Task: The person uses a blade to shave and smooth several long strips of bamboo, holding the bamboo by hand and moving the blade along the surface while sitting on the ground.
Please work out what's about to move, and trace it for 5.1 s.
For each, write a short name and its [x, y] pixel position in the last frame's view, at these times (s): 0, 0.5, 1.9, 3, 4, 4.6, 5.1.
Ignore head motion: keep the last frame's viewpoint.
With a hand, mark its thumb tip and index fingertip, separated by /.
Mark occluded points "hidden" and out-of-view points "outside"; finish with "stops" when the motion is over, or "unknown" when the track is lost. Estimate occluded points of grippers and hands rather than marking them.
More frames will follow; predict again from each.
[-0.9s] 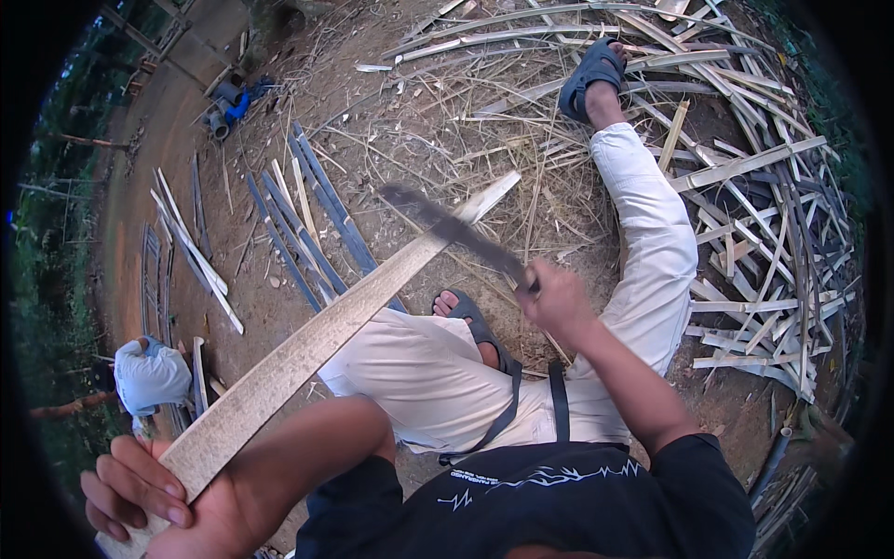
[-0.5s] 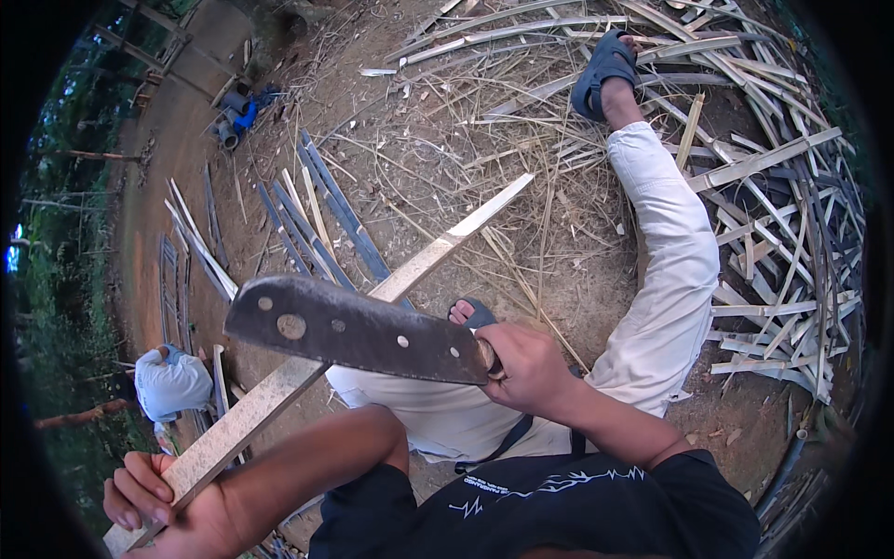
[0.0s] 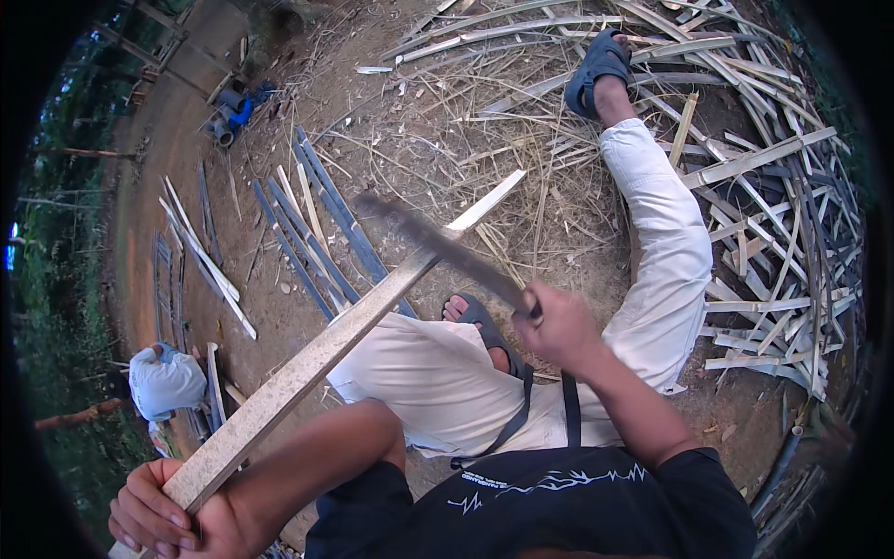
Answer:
long bamboo strip: [360, 319] [352, 300] [264, 171] [458, 266] [154, 299] [189, 416] [231, 558]
machete with holes in its blade: [454, 254] [478, 232] [553, 237] [553, 237] [562, 217] [577, 191] [274, 324]
right hand: [521, 312]/[532, 299] [527, 290]/[537, 278] [497, 308]/[499, 301] [516, 254]/[502, 284] [556, 281]/[580, 267] [573, 255]/[582, 257] [468, 470]/[482, 427]

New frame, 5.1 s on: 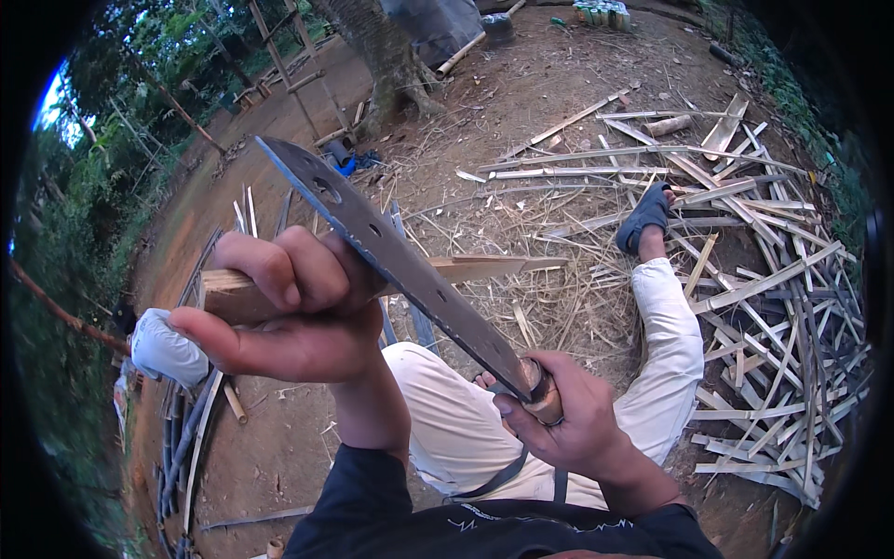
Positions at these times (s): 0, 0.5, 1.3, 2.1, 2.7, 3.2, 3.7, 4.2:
long bamboo strip: [444, 270] [446, 286] [442, 274] [435, 269] [395, 267] [389, 281] [403, 286] [466, 306]
machete with holes in its blade: [412, 277] [487, 287] [501, 278] [535, 273] [489, 293] [553, 277] [478, 281] [387, 378]
left hand: [171, 321]/[276, 292] [178, 388]/[266, 348] [164, 357]/[234, 326] [170, 316]/[240, 286] [145, 290]/[206, 259] [150, 321]/[205, 293] [178, 341]/[222, 324] [213, 506]/[282, 434]
right hand: [505, 404]/[526, 360] [541, 368]/[557, 352] [540, 350]/[551, 338] [565, 324]/[575, 315] [538, 325]/[543, 315] [581, 316]/[584, 308] [510, 337]/[521, 313] [483, 417]/[502, 381]

